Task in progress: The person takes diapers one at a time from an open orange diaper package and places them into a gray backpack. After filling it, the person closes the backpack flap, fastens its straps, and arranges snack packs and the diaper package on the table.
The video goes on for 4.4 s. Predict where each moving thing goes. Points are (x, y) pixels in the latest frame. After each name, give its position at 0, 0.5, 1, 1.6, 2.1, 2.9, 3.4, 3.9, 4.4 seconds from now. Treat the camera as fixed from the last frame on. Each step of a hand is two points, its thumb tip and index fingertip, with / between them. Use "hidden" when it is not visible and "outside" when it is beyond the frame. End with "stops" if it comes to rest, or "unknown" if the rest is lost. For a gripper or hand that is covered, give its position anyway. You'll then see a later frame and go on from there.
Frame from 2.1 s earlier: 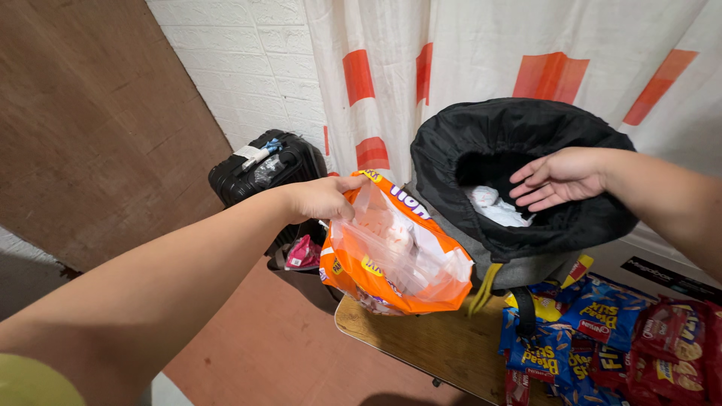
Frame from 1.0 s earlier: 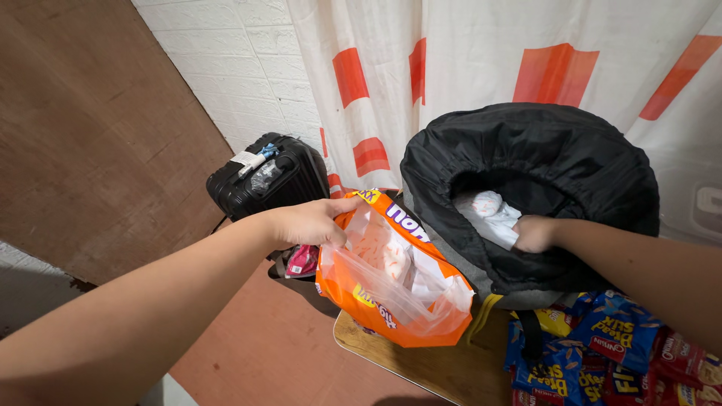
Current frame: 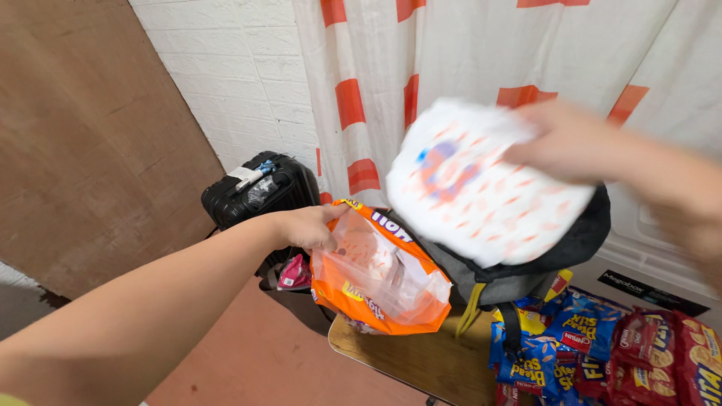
orange diaper package: (378, 273) (364, 288) (364, 282) (373, 278) (363, 276) (343, 279) (339, 283) (333, 277) (346, 270)
white patterned diaper: (487, 186) (389, 281) (378, 271) (385, 266) hidden hidden hidden hidden hidden
left hand: (328, 249)/(349, 207) (325, 251)/(351, 221) (347, 250)/(360, 197) (326, 241)/(339, 196) (315, 241)/(335, 201) (313, 248)/(314, 201) (287, 251)/(305, 204) (288, 248)/(306, 202) (300, 261)/(306, 206)
right hand: (504, 158)/(499, 144) (389, 251)/(384, 246) (371, 287)/(366, 235) (398, 263)/(385, 261) (363, 293)/(343, 287) (343, 310)/(315, 295) (353, 304)/(330, 290) (348, 269)/(336, 268) (373, 300)/(376, 287)

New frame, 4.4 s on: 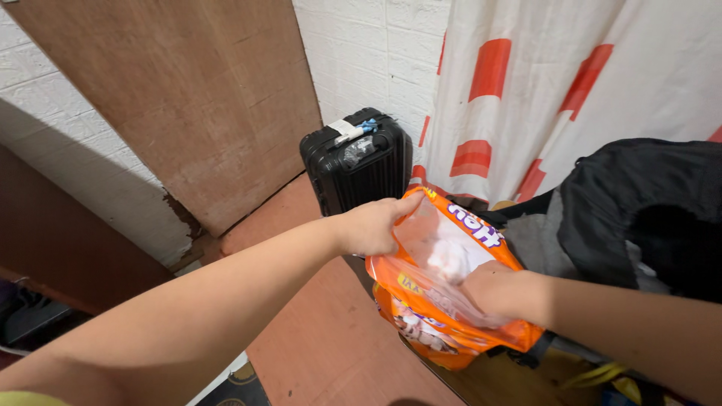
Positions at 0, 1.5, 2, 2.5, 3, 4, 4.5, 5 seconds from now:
orange diaper package: (449, 282) (493, 290) (497, 299) (498, 303) (492, 304) (473, 322) (474, 314) (469, 300)
white patterned diaper: (644, 265) (644, 265) (644, 265) (638, 259) outside (661, 376) (502, 267) (480, 262)
left hand: (397, 255)/(417, 191) (431, 234)/(447, 178) (432, 248)/(456, 188) (429, 252)/(452, 188) (433, 254)/(459, 188) (422, 258)/(443, 197) (438, 268)/(467, 195) (424, 261)/(448, 189)
right hand: (463, 318)/(467, 301) (677, 204)/(635, 226) (636, 228)/(621, 237) (616, 235)/(604, 246) (690, 251)/(661, 241) (568, 306)/(522, 263) (468, 273)/(453, 257) (456, 269)/(482, 239)

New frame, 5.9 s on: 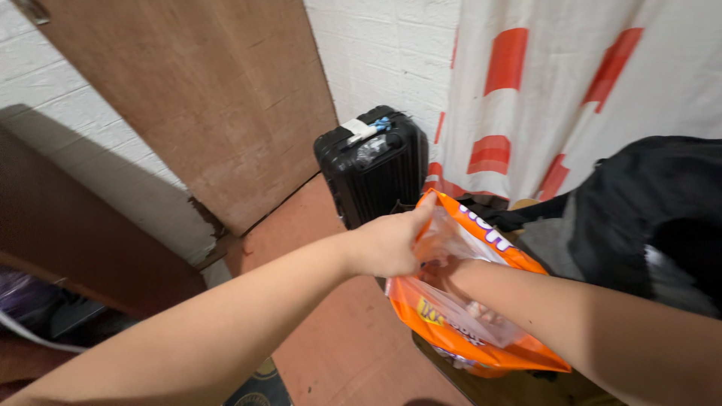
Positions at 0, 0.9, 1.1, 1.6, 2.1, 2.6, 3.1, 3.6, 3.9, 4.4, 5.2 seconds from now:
orange diaper package: (465, 295) (494, 304) (493, 305) (487, 313) (493, 310) (490, 307) (486, 313) (489, 304) (477, 324) (481, 310) (473, 291)
white patterned diaper: hidden hidden hidden (657, 287) (646, 284) (647, 286) outside outside (534, 277) (489, 277) (472, 246)
left hand: (424, 269)/(427, 190) (445, 187)/(464, 215) (404, 146)/(459, 211) (387, 151)/(448, 222) (407, 150)/(452, 216) (422, 155)/(447, 214) (444, 181)/(462, 221) (426, 257)/(443, 191) (429, 256)/(451, 190) (451, 254)/(459, 189) (427, 240)/(438, 186)
right hand: (418, 276)/(407, 255) (602, 182)/(513, 215) (719, 168)/(586, 202) (696, 275)/(679, 276) (659, 325)/(662, 284) (652, 319)/(637, 312) outside outside (542, 231)/(532, 214) (467, 226)/(464, 228) (489, 270)/(482, 259)

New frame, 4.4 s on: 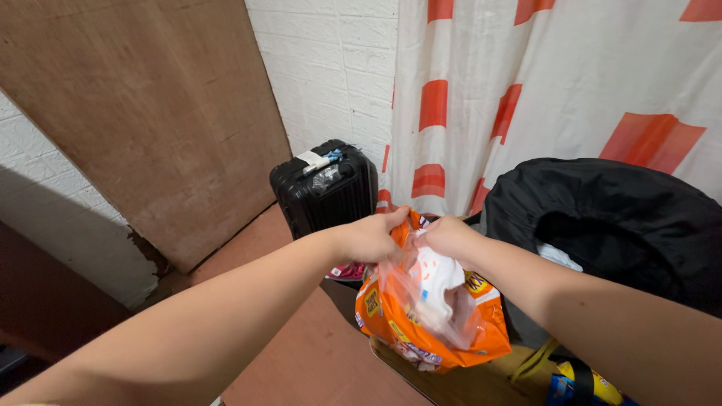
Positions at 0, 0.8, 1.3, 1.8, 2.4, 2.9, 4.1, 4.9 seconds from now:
orange diaper package: (426, 307) (419, 293) (411, 296) (398, 297) (408, 299) (404, 297) (418, 293) (441, 307)
white patterned diaper: (433, 282) (418, 257) hidden hidden hidden hidden hidden hidden
left hand: (399, 259)/(403, 206) (378, 250)/(386, 205) (356, 267)/(366, 216) (353, 269)/(371, 231) (349, 267)/(369, 236) (346, 268)/(361, 228) (361, 260)/(370, 217) (385, 267)/(386, 221)
right hand: (412, 239)/(410, 241) (433, 277)/(427, 269) (402, 308)/(386, 290) (394, 307)/(382, 292) (389, 301)/(375, 285) (394, 316)/(382, 303) (523, 157)/(464, 203) (554, 293)/(555, 277)

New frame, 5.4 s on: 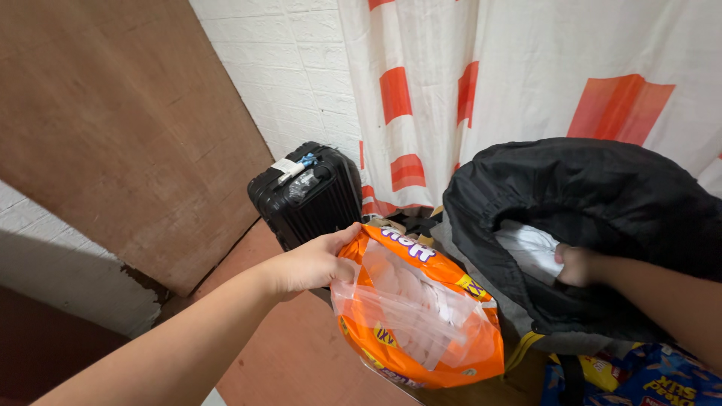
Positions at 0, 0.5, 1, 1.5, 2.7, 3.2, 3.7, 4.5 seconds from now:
orange diaper package: (415, 307) (417, 318) (415, 317) (406, 330) (388, 308) (386, 305) (371, 307) (374, 323)
white patterned diaper: (537, 253) (574, 271) (587, 244) (454, 286) (376, 268) hidden hidden hidden
left hand: (357, 274)/(360, 224) (355, 285)/(357, 229) (350, 294)/(352, 225) (346, 292)/(346, 227) (325, 285)/(329, 220) (323, 285)/(325, 223) (300, 301)/(310, 236) (307, 313)/(325, 266)
right hand: (560, 283)/(557, 260) (592, 272)/(575, 264) (568, 198)/(557, 173) (453, 244)/(437, 221) (382, 288)/(388, 251) (383, 334)/(360, 323) (368, 305)/(350, 301) (356, 327)/(345, 305)

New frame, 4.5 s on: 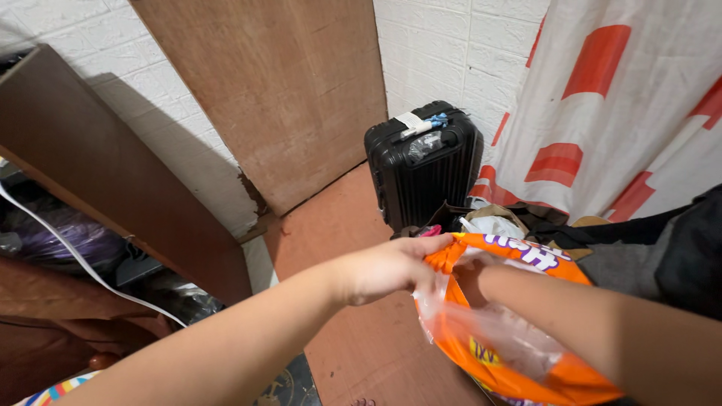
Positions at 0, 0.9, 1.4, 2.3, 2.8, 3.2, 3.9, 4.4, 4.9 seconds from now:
orange diaper package: (510, 325) (546, 325) (573, 324) (575, 342) (571, 336) (576, 339) (564, 326) (561, 344) (520, 349)
white patterned diaper: hidden hidden hidden outside (694, 312) (700, 309) outside outside (555, 329)
left hand: (439, 285)/(456, 241) (407, 170)/(489, 241) (428, 158)/(515, 234) (439, 167)/(520, 251) (443, 166)/(521, 252) (448, 167)/(525, 254) (474, 186)/(506, 238) (478, 286)/(496, 226) (476, 282)/(476, 214)
right hand: (440, 308)/(432, 282) (458, 299)/(445, 288) (690, 187)/(598, 211) outside (686, 362)/(701, 321) (687, 365)/(699, 322) outside outside (567, 272)/(531, 269)

